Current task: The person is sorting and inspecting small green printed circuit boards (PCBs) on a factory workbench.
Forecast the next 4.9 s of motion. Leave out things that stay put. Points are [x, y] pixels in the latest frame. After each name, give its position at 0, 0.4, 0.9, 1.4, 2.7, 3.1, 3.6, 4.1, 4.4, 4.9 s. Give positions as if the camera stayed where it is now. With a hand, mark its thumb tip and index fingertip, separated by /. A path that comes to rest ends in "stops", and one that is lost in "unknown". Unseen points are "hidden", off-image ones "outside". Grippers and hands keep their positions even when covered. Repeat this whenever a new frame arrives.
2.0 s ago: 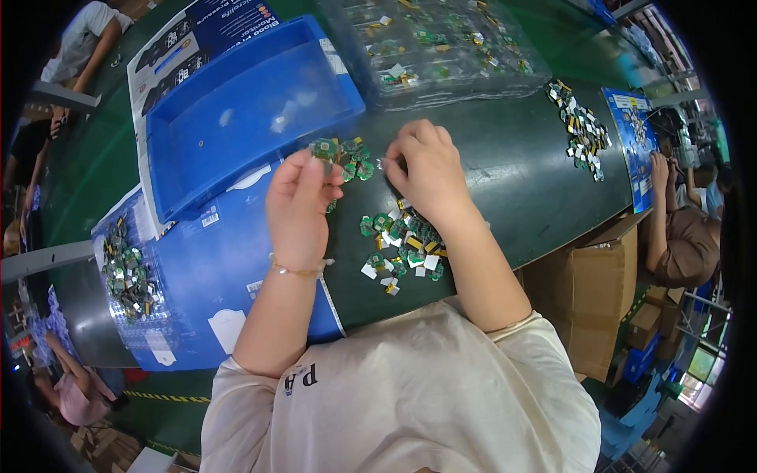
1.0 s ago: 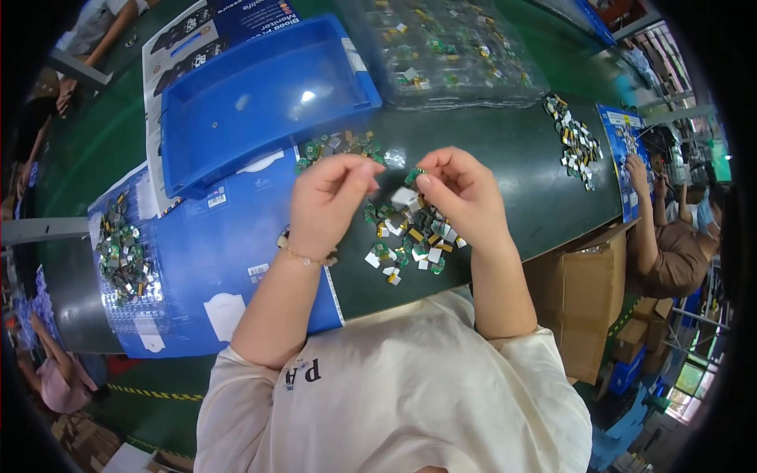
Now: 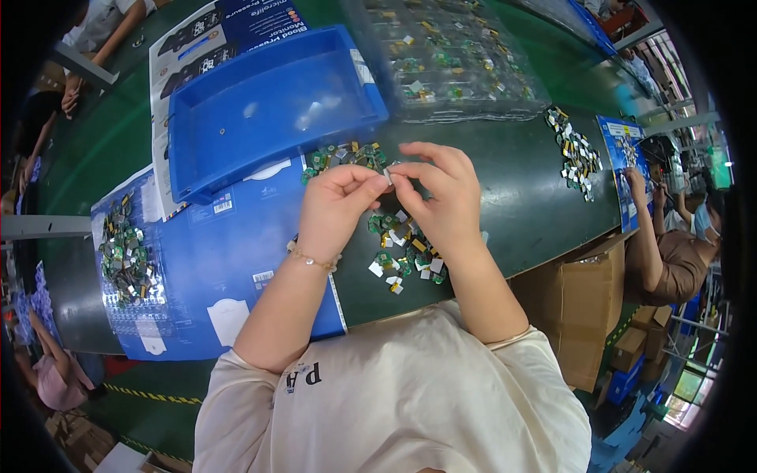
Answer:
small green PCB with ribbon and white tab: [389, 179] [392, 181] [391, 172] [367, 158] [390, 177] [393, 180] [399, 177] [397, 178] stops
left hand: [380, 180]/[382, 179] [385, 183]/[387, 175] [381, 177]/[383, 156] [350, 159]/[358, 147] [365, 175]/[377, 167] [376, 179]/[383, 169] [377, 180]/[391, 176] [372, 180]/[387, 173] stops
right hand: [402, 180]/[399, 169] [402, 192]/[398, 172] [396, 186]/[397, 170] [376, 133]/[380, 128] [403, 171]/[402, 172] [399, 189]/[402, 183] [400, 185]/[408, 183] stops

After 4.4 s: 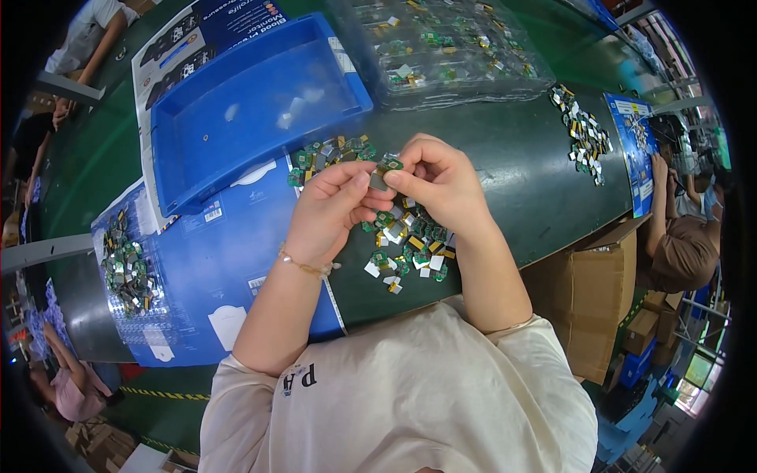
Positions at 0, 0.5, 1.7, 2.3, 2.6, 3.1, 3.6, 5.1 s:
small green PCB with ribbon and white tab: [384, 171] [382, 171] [378, 169] [367, 160] [370, 159] [364, 156] [339, 164] hidden
left hand: [359, 175]/[375, 168] [354, 173]/[372, 168] [366, 183]/[364, 176] [352, 170]/[359, 156] [357, 173]/[362, 160] [352, 167]/[355, 154] [309, 161]/[323, 155] [341, 157]/[345, 160]
right hand: [386, 180]/[401, 177] [386, 180]/[401, 177] [381, 182]/[392, 163] [384, 171]/[390, 161] [386, 170]/[391, 162] [390, 169]/[396, 165] [396, 165]/[402, 152] [374, 155]/[373, 139]

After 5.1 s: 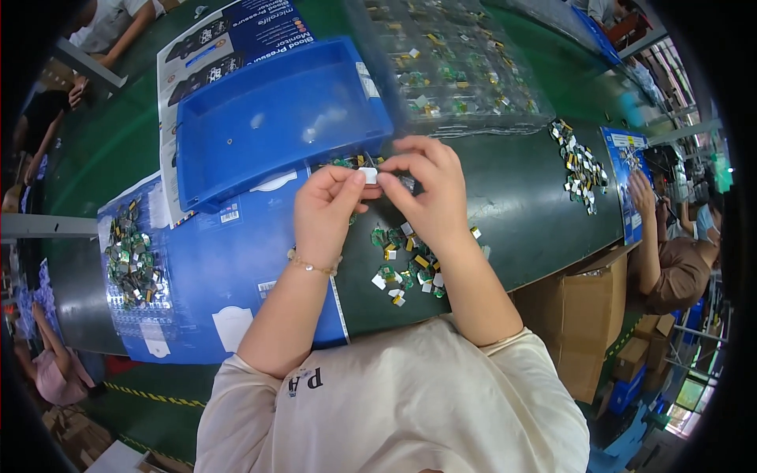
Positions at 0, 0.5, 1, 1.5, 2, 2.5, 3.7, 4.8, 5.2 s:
small green PCB with ribbon and white tab: [370, 175] [382, 175] [377, 174] [377, 183] [375, 184] [366, 171] [397, 185] [403, 201] [401, 195]
left hand: [360, 174]/[363, 177] [375, 193]/[375, 182] [374, 187]/[370, 172] [363, 183]/[377, 175] [362, 183]/[375, 176] [351, 173]/[367, 166] [375, 187]/[379, 180] [381, 198]/[394, 195] [377, 193]/[393, 193]
right hand: [391, 175]/[392, 160] [395, 180]/[393, 170] [390, 185]/[390, 174] [393, 187]/[386, 173] [389, 186]/[386, 174] [388, 179]/[394, 178] [407, 179]/[405, 183] [402, 204]/[410, 200] [399, 201]/[404, 201]

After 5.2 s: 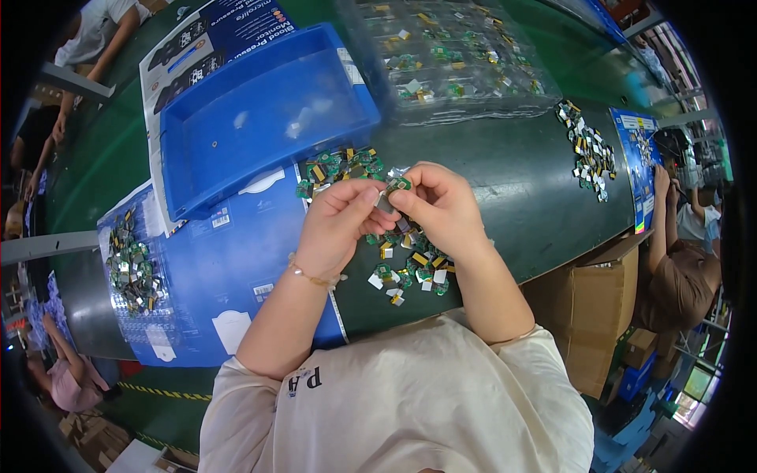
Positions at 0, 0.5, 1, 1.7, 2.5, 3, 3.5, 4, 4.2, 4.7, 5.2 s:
small green PCB with ribbon and white tab: [394, 190] [391, 189] [389, 190] [388, 180] [384, 179] [344, 158] hidden hidden hidden hidden hidden
small green PCB with ribbon and white tab: hidden hidden hidden hidden hidden hidden hidden [391, 228] [399, 211] [397, 192] [383, 192]
left hand: [368, 190]/[386, 189] [366, 188]/[384, 185] [366, 187]/[384, 185] [374, 195]/[380, 192] [373, 194]/[377, 181] [339, 172]/[344, 161] [345, 172]/[346, 173] [325, 168]/[315, 158] [323, 168]/[314, 160] [363, 182]/[367, 179] [366, 184]/[371, 179]
right hand: [392, 198]/[398, 197] [388, 195]/[404, 192] [387, 197]/[408, 192] [388, 194]/[398, 153] [397, 184]/[404, 179] [411, 174]/[414, 171] [405, 185]/[409, 171] [409, 226]/[412, 219] [405, 210]/[412, 208] [409, 187]/[409, 179] [382, 208]/[390, 184]

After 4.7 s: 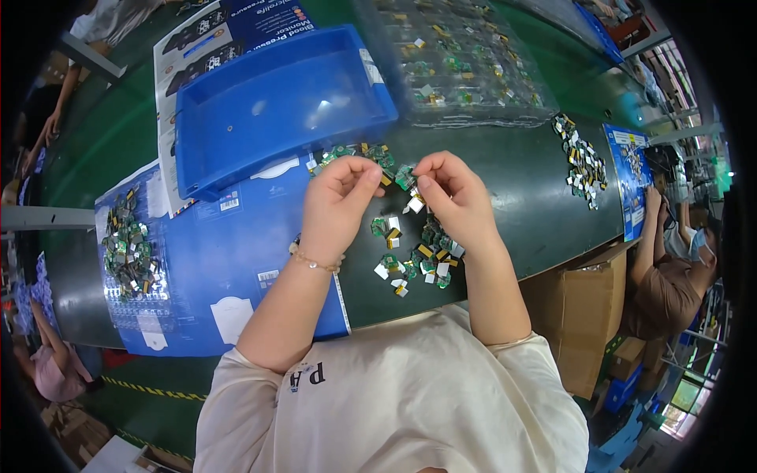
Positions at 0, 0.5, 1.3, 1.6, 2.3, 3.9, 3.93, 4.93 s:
small green PCB with ribbon and white tab: [408, 184] [396, 183] [386, 175] [374, 169] [341, 165] [381, 168] [380, 169] [376, 185]
left hand: [378, 173]/[380, 171] [380, 175]/[384, 171] [372, 170]/[375, 167] [361, 163]/[366, 162] [321, 157]/[330, 152] [352, 167]/[358, 162] [352, 166]/[358, 161] [356, 175]/[365, 167]
right hand: [420, 181]/[420, 173] [394, 198]/[405, 175] [403, 170]/[410, 166] [388, 109]/[397, 97] [514, 181]/[518, 173] [399, 185]/[407, 168] [400, 185]/[406, 167] [386, 201]/[398, 193]

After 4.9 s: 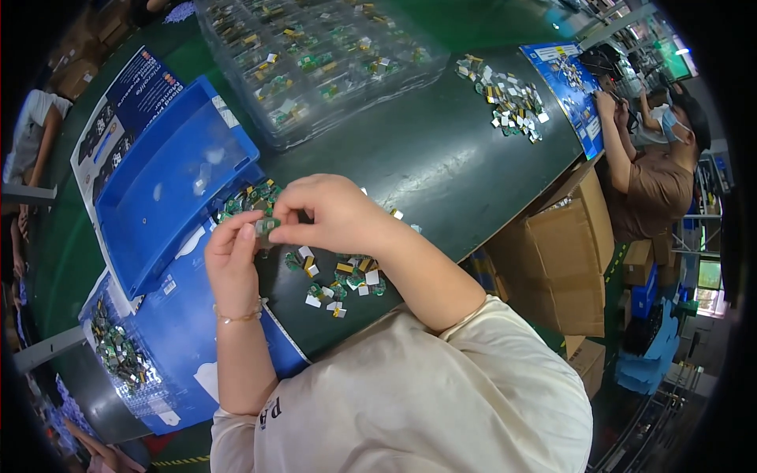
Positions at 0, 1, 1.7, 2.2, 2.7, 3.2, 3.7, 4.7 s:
small green PCB with ribbon and white tab: [266, 227] [279, 214] [277, 212] [276, 212] [276, 214] [274, 210] [270, 205] [263, 211]
left hand: [247, 225]/[254, 213] [255, 224]/[272, 208] [255, 220]/[270, 205] [255, 219]/[271, 204] [255, 219]/[269, 204] [262, 218]/[269, 215] [255, 221]/[269, 210] [245, 226]/[259, 201]
right hand: [279, 241]/[288, 227] [277, 219]/[288, 215] [276, 217]/[289, 207] [278, 217]/[289, 206] [275, 217]/[290, 205] [280, 213]/[289, 198] [275, 214]/[268, 179] [275, 225]/[268, 197]

